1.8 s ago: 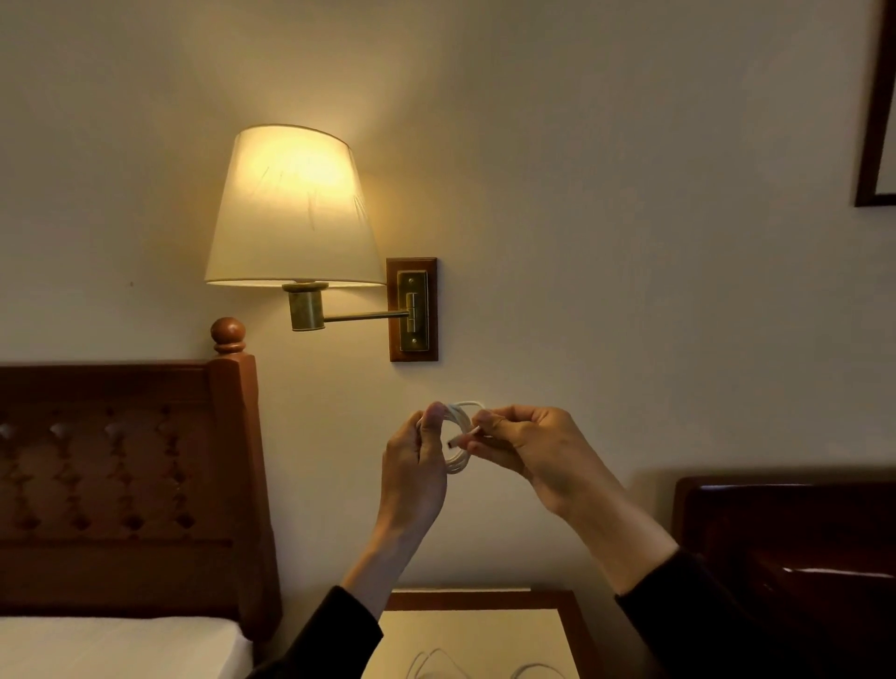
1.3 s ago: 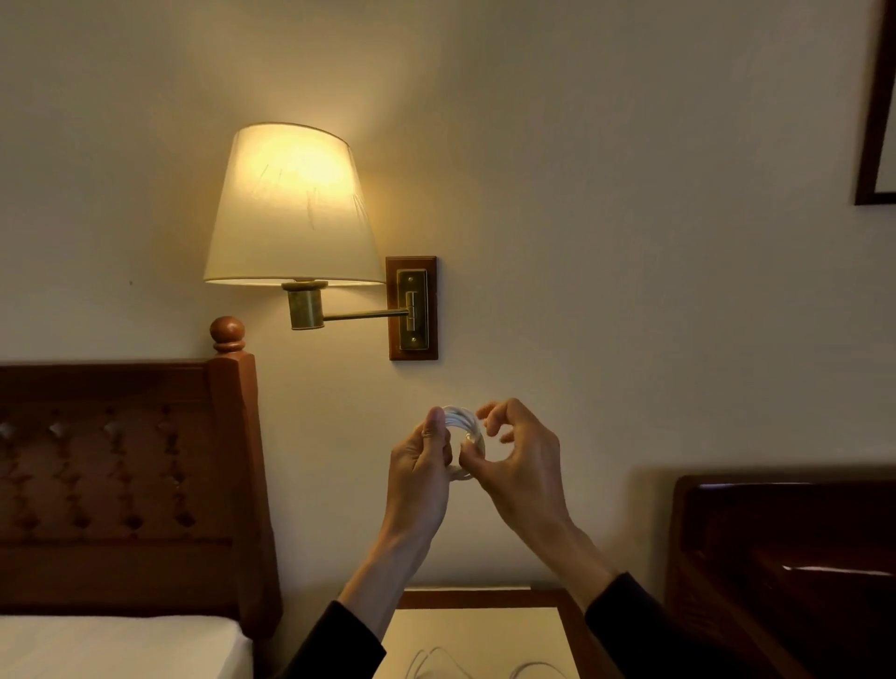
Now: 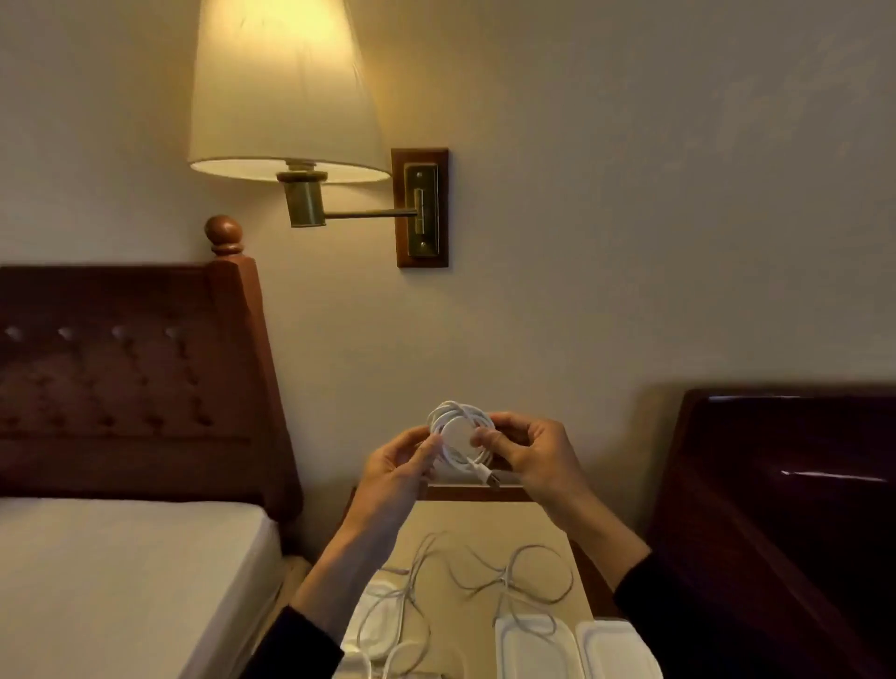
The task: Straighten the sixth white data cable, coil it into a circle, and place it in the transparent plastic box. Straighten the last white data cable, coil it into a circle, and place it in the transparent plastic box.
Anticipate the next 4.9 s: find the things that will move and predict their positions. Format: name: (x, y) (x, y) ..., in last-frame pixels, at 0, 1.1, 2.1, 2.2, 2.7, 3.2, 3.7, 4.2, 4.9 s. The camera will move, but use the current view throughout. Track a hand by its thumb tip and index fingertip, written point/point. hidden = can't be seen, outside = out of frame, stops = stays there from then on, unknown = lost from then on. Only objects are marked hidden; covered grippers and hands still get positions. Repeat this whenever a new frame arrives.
coiled white data cable: (461, 437) outside outside outside outside outside outside hidden hidden
white plastic lid: (375, 616) (375, 616) (375, 616) (375, 616) (344, 607) (339, 556) (372, 527) outside outside
left hand: (443, 437)/(454, 432) outside (381, 673)/outside (345, 627)/(342, 635) (316, 623)/(315, 627) (329, 534)/(326, 535) (353, 492)/(356, 482) (412, 666)/(400, 610) outside/(413, 663)
right hand: (479, 431)/(471, 421) outside (419, 668)/(412, 654) (405, 634)/(397, 627) (399, 616)/(402, 607) (398, 604)/(403, 609) (404, 539)/(418, 510) outside outside/(454, 667)

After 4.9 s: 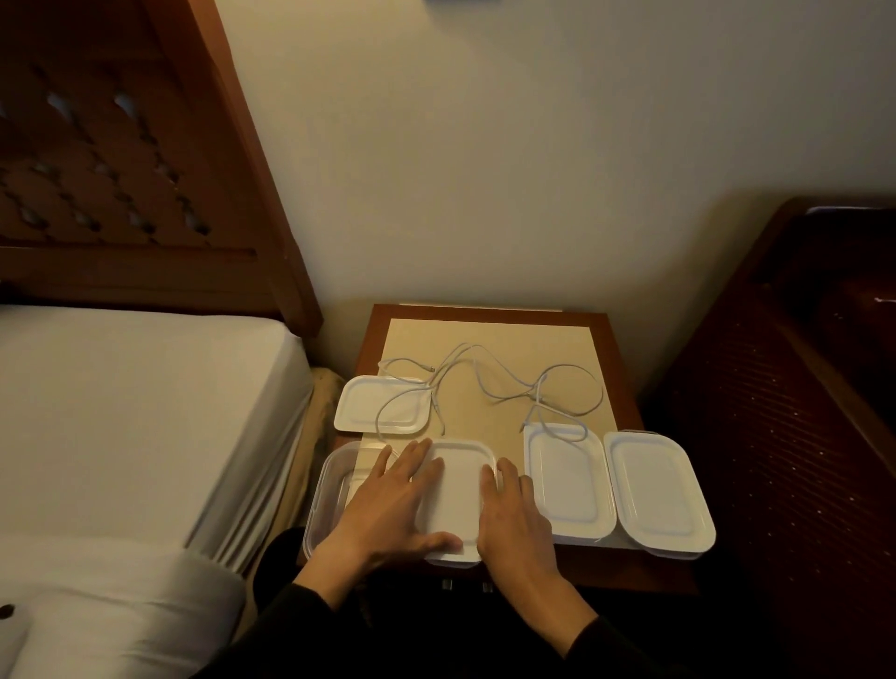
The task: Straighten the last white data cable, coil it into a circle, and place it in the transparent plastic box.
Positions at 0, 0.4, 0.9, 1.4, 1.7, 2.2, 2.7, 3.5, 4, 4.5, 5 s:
white data cable: (504, 368) (504, 368) (504, 368) (504, 368) (504, 368) (504, 368) (504, 368) (547, 302) (540, 227) (494, 206) (450, 178)
white plastic lid: (456, 500) (456, 497) (455, 482) (479, 466) (499, 458) (510, 447) stops
transparent plastic box: (456, 515) (456, 515) (456, 515) (474, 493) (484, 483) (484, 485) (484, 485) (484, 485) hidden hidden hidden
transparent plastic box: (346, 501) (346, 501) (346, 501) (346, 501) (346, 501) (363, 503) (392, 496) hidden hidden hidden hidden
left hand: (463, 535)/(444, 449) (461, 535)/(447, 447) (450, 530)/(434, 468) (473, 500)/(468, 431) (502, 503)/(491, 433) (387, 465)/(371, 439) (352, 474)/(357, 472) (547, 308)/(556, 280) (552, 257)/(561, 205) (525, 101)/(526, 133) (514, 50)/(489, 87)
right hand: (484, 500)/(483, 454) (491, 536)/(493, 481) (492, 517)/(493, 474) (544, 465)/(535, 425) (554, 466)/(547, 426) (509, 479)/(501, 439) (497, 466)/(489, 441) (568, 283)/(576, 305) (612, 162)/(589, 183) (678, 105)/(640, 155) (818, 37)/(786, 95)

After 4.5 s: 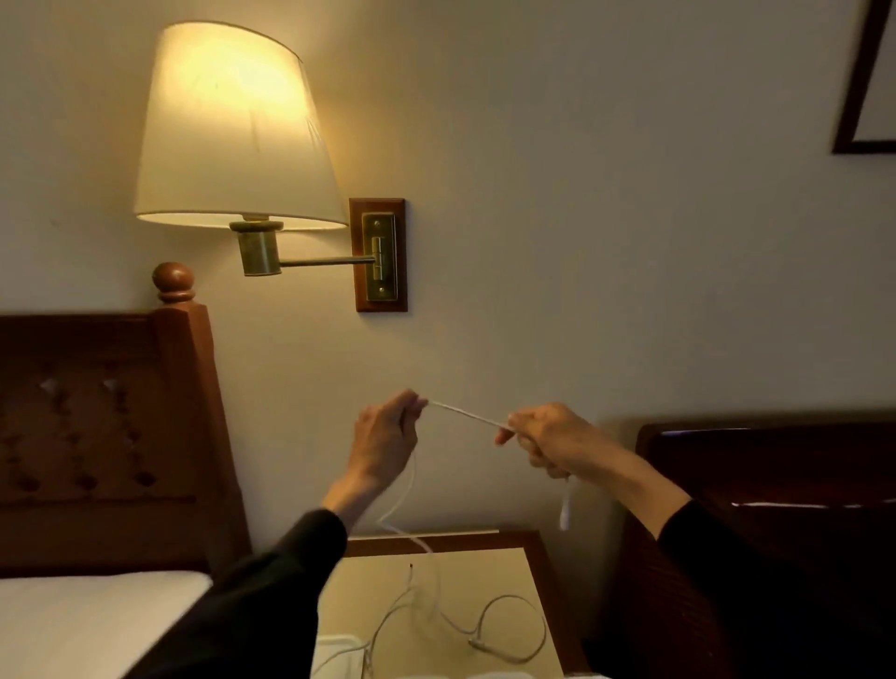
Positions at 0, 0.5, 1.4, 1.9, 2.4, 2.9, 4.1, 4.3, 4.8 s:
white data cable: (414, 455) (376, 438) (429, 380) (452, 392) (430, 457) (356, 420) (468, 352) (476, 346) (500, 308)
left hand: (420, 400)/(423, 419) (406, 381)/(394, 396) (347, 304)/(366, 320) (385, 382)/(384, 394) (416, 386)/(429, 397) (356, 428)/(362, 424) (490, 361)/(485, 374) (481, 309)/(481, 324) (485, 280)/(484, 304)
right hand: (510, 409)/(495, 439) (571, 377)/(565, 408) (425, 360)/(406, 393) (497, 382)/(487, 412) (464, 379)/(460, 413) (524, 398)/(518, 426) (489, 328)/(466, 352) (499, 318)/(473, 341) (539, 276)/(535, 292)

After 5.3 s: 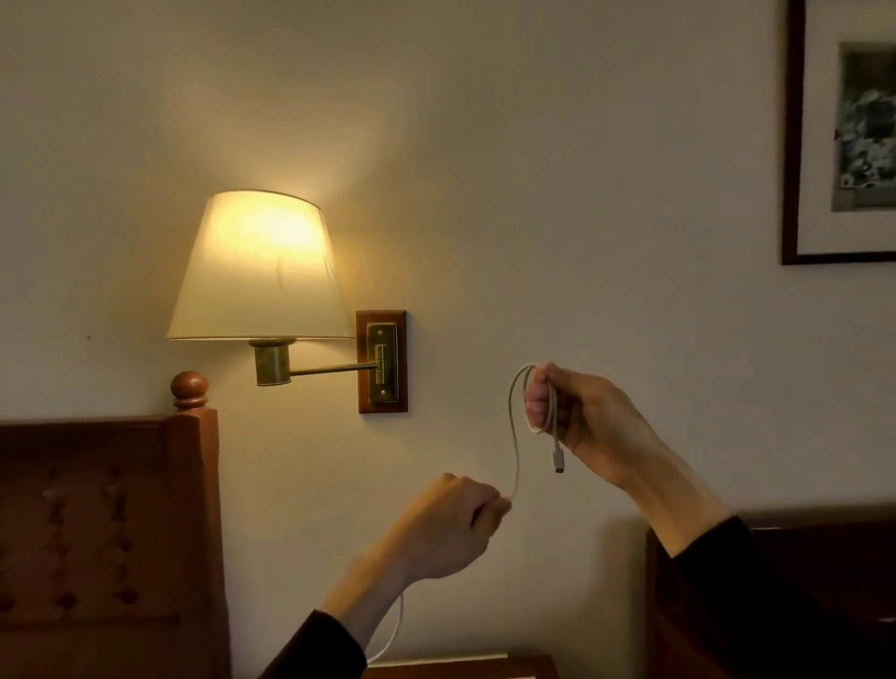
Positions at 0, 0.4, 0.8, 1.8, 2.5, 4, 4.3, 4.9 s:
white data cable: (525, 406) (490, 440) (462, 474) (460, 488) (471, 486) (436, 517) (430, 507) (430, 496)
left hand: (508, 494)/(490, 532) (489, 446)/(485, 462) (454, 426)/(444, 441) (467, 512)/(462, 518) (395, 494)/(395, 518) (405, 483)/(415, 470) (408, 471)/(431, 480) (423, 502)/(434, 485)
right hand: (543, 366)/(532, 383) (491, 403)/(472, 439) (475, 436)/(463, 470) (456, 461)/(440, 491) (473, 445)/(461, 465) (442, 478)/(436, 514) (442, 468)/(438, 498) (447, 458)/(429, 490)

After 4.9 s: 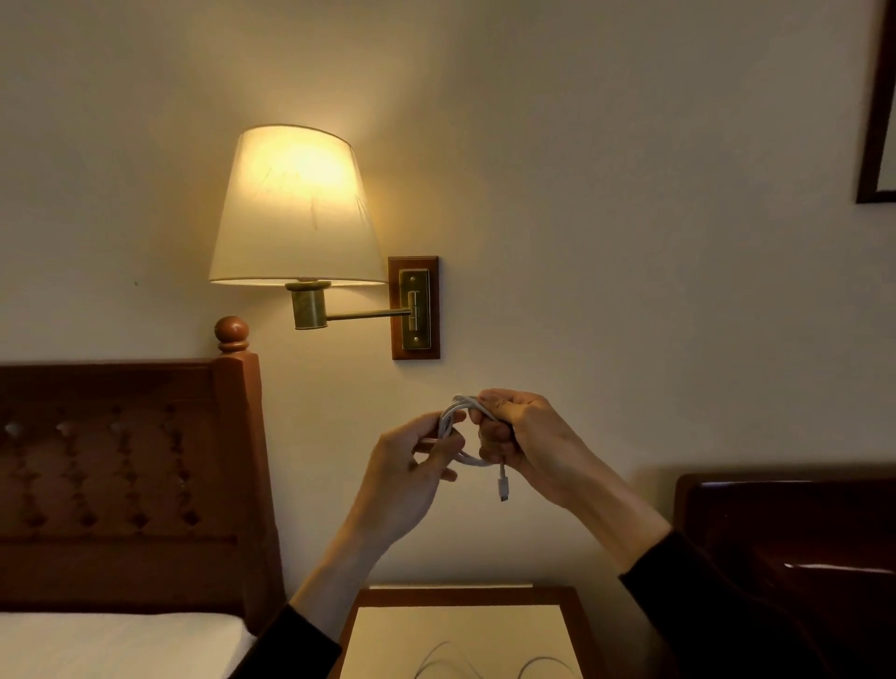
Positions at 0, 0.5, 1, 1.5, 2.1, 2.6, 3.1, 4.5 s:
white data cable: (470, 431) (489, 443) (485, 435) (470, 426) (466, 435) (438, 423) (441, 472) outside
left hand: (463, 436)/(474, 421) (457, 445)/(462, 471) (478, 397)/(482, 448) (451, 391)/(469, 433) (444, 406)/(466, 455) (404, 386)/(425, 435) (414, 454)/(445, 483) outside
right hand: (487, 396)/(470, 425) (500, 406)/(500, 429) (496, 399)/(491, 424) (503, 428)/(499, 433) (467, 439)/(487, 432) (476, 451)/(482, 440) (460, 481)/(448, 479) outside

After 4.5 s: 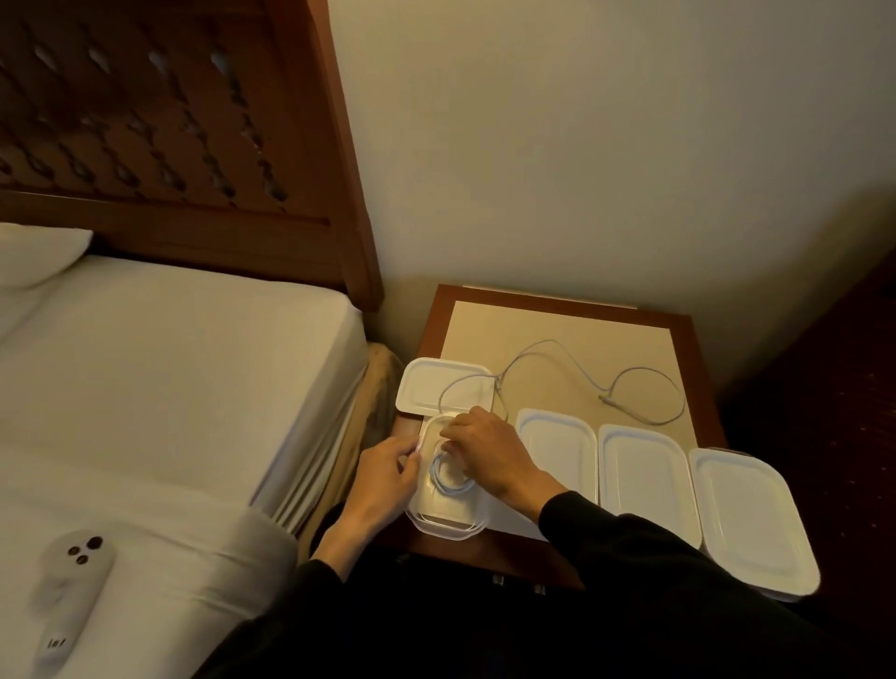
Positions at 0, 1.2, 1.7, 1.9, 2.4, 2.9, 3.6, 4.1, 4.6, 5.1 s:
white data cable: (563, 350) (530, 310) (651, 245) (715, 218) (698, 11) outside (690, 51) (659, 151) outside (715, 10)
left hand: (419, 450)/(437, 443) (521, 286)/(517, 316) (630, 127)/(601, 124) (740, 81)/(755, 106) outside outside outside outside/(580, 44) outside outside
right hand: (443, 438)/(442, 435) (528, 384)/(518, 355) (711, 96)/(718, 152) (771, 21)/(778, 67) outside outside outside outside/(826, 2) outside outside

